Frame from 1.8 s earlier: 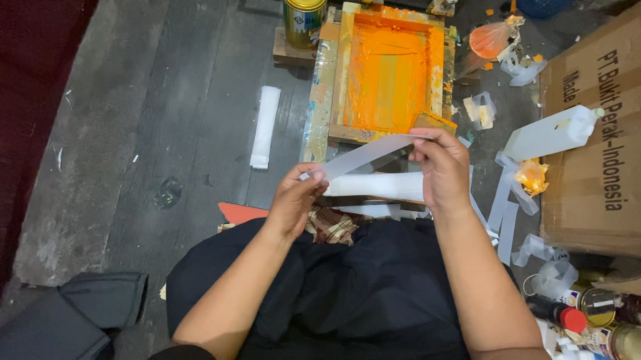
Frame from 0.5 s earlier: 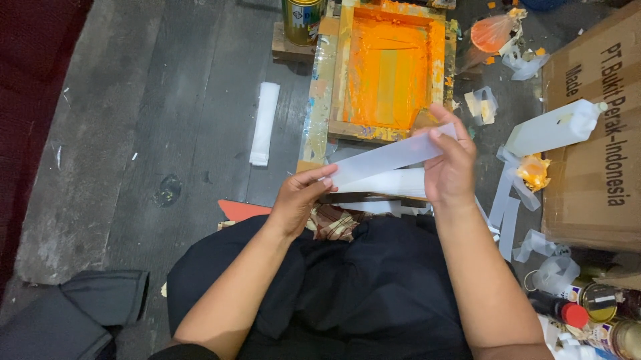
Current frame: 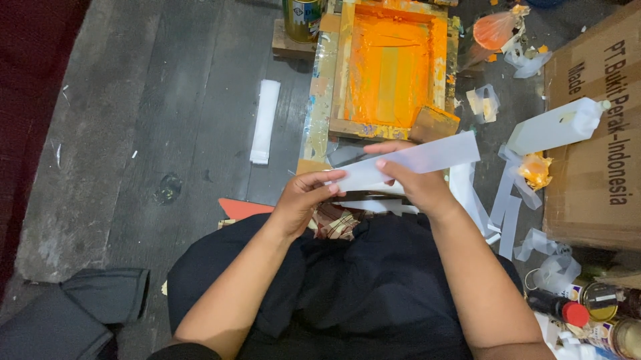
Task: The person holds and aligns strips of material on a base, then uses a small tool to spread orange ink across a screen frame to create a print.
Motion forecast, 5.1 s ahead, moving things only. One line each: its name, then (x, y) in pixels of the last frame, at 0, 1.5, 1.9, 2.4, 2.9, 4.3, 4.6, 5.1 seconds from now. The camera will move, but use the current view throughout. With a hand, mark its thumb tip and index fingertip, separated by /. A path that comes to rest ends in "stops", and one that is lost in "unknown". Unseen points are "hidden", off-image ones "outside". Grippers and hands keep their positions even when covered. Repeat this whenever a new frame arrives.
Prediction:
translucent white strip: (406, 163) (387, 171) (378, 173) (373, 172) (372, 173) (365, 153) (367, 150) (367, 146)
left hand: (339, 189)/(342, 171) (336, 184)/(338, 200) (329, 176)/(323, 204) (329, 178)/(322, 209) (330, 177)/(322, 208) (326, 177)/(317, 161) (319, 172)/(318, 165) (320, 175)/(321, 172)
right hand: (376, 164)/(367, 148) (377, 164)/(379, 146) (393, 152)/(398, 139) (412, 131)/(411, 121) (418, 126)/(413, 118) (416, 132)/(424, 112) (418, 133)/(427, 112) (419, 131)/(427, 129)

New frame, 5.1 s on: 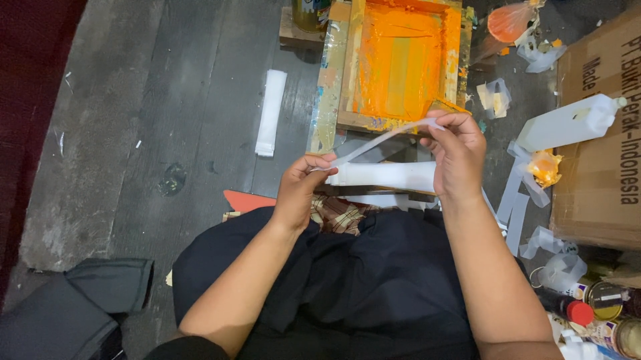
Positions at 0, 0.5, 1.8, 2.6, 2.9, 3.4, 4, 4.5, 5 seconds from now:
translucent white strip: (378, 140) (379, 138) (367, 142) (277, 138) (227, 118) (261, 104) stops
left hand: (328, 169)/(329, 165) (328, 170)/(329, 164) (317, 161)/(315, 147) (210, 159)/(212, 134) (186, 153)/(188, 138) (258, 150)/(261, 139) (266, 143)/(263, 142) (268, 143)/(264, 144) (286, 152)/(273, 133)
right hand: (432, 125)/(440, 123) (440, 127)/(442, 121) (421, 131)/(429, 119) (336, 130)/(346, 109) (265, 97)/(261, 82) (264, 70)/(259, 65) (268, 100)/(264, 77) (265, 109)/(264, 74) (254, 100)/(261, 75)

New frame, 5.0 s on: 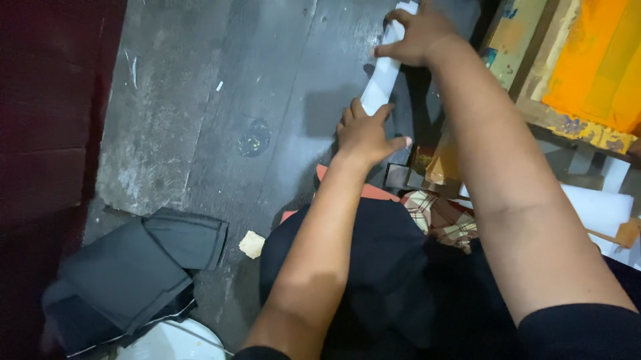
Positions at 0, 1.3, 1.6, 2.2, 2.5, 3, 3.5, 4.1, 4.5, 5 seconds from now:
translucent white strip: (387, 65) (384, 74) (387, 70) (386, 61) (389, 74) (388, 79) stops
left hand: (407, 139)/(390, 105) (403, 139)/(383, 118) (403, 137)/(386, 111) (422, 153)/(412, 111) (433, 196)/(433, 154) (482, 240)/(496, 196) (473, 234)/(500, 207) (484, 230)/(493, 214) (504, 222)/(535, 179) (507, 214)/(524, 187)
right hand: (374, 52)/(389, 12) (372, 56)/(382, 27) (380, 26)/outside (616, 268)/outside outside (606, 271)/(623, 219) (590, 252)/(596, 213) (589, 245)/(591, 212) (598, 239)/(600, 205) (600, 233)/(599, 202)

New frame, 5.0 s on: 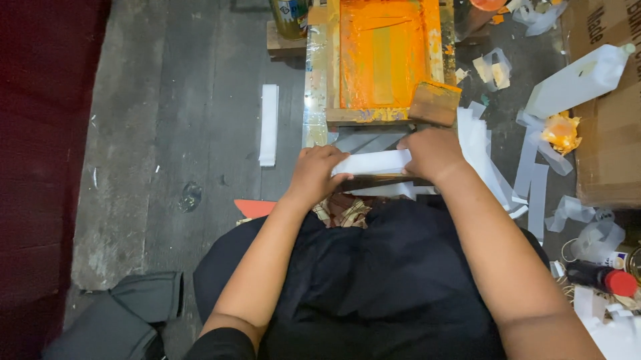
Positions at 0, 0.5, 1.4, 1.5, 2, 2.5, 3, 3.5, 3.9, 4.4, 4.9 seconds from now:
translucent white strip: (375, 161) (374, 154) (366, 159) (366, 163) (377, 133) (397, 131) (400, 146) (402, 135) (395, 132) (389, 130) (385, 130)
left hand: (347, 177)/(348, 156) (343, 166)/(342, 150) (334, 160)/(322, 127) (331, 156)/(315, 123) (324, 152)/(320, 142) (343, 168)/(337, 161) (349, 178)/(347, 167) (346, 174)/(344, 163) (342, 168)/(341, 164) (336, 162)/(334, 157) (332, 160)/(326, 158)
right hand: (407, 168)/(402, 150) (405, 157)/(403, 141) (391, 164)/(384, 161) (388, 167)/(380, 165) (411, 135)/(416, 120) (370, 146)/(371, 131) (348, 169)/(343, 154) (385, 136)/(388, 122) (427, 105)/(429, 99) (437, 100)/(438, 94) (436, 113)/(437, 109)

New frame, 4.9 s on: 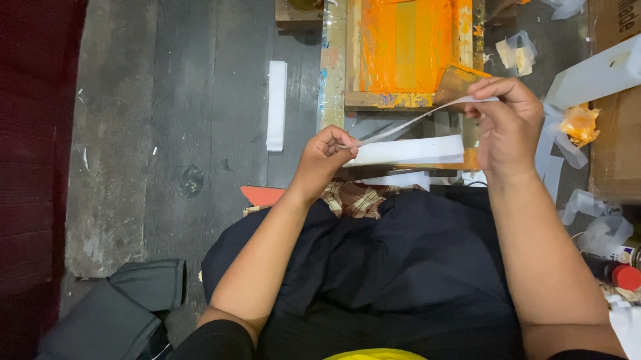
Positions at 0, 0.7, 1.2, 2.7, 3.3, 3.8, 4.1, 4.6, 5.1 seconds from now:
translucent white strip: (419, 118) (415, 122) (413, 127) (403, 143) stops
left hand: (356, 149)/(349, 147) (348, 145)/(347, 150) (348, 148)/(349, 151) (356, 152)/(363, 147) stops
right hand: (474, 101)/(478, 97) (470, 92)/(470, 94) (461, 97)/(461, 94) (433, 112)/(422, 103) (429, 113)/(418, 105) (425, 114)/(415, 107) (422, 115)/(414, 106) stops

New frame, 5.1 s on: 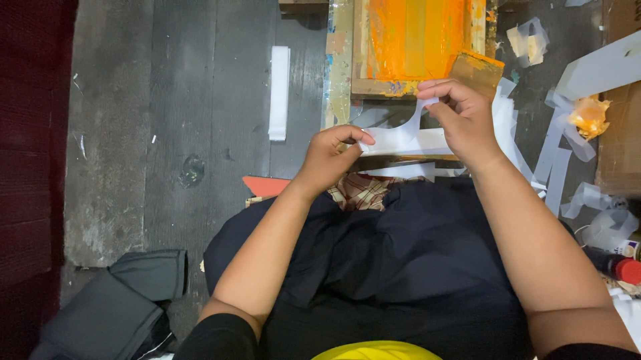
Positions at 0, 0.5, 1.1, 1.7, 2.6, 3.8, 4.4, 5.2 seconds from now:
translucent white strip: (409, 132) (405, 114) (404, 107) (403, 101) (408, 95) (420, 104) (428, 107) (430, 106)
left hand: (362, 146)/(372, 140) (362, 146)/(372, 140) (369, 149)/(370, 138) (364, 143)/(357, 136) (355, 144)/(361, 142) (345, 149)/(372, 134) (366, 145)/(373, 135) (372, 151)/(375, 134)
right hand: (429, 106)/(419, 96) (440, 95)/(432, 83) (439, 95)/(436, 84) (445, 89)/(467, 57) (464, 88)/(464, 81) (464, 80)/(492, 49) (450, 87)/(447, 75) (399, 135)/(398, 114)

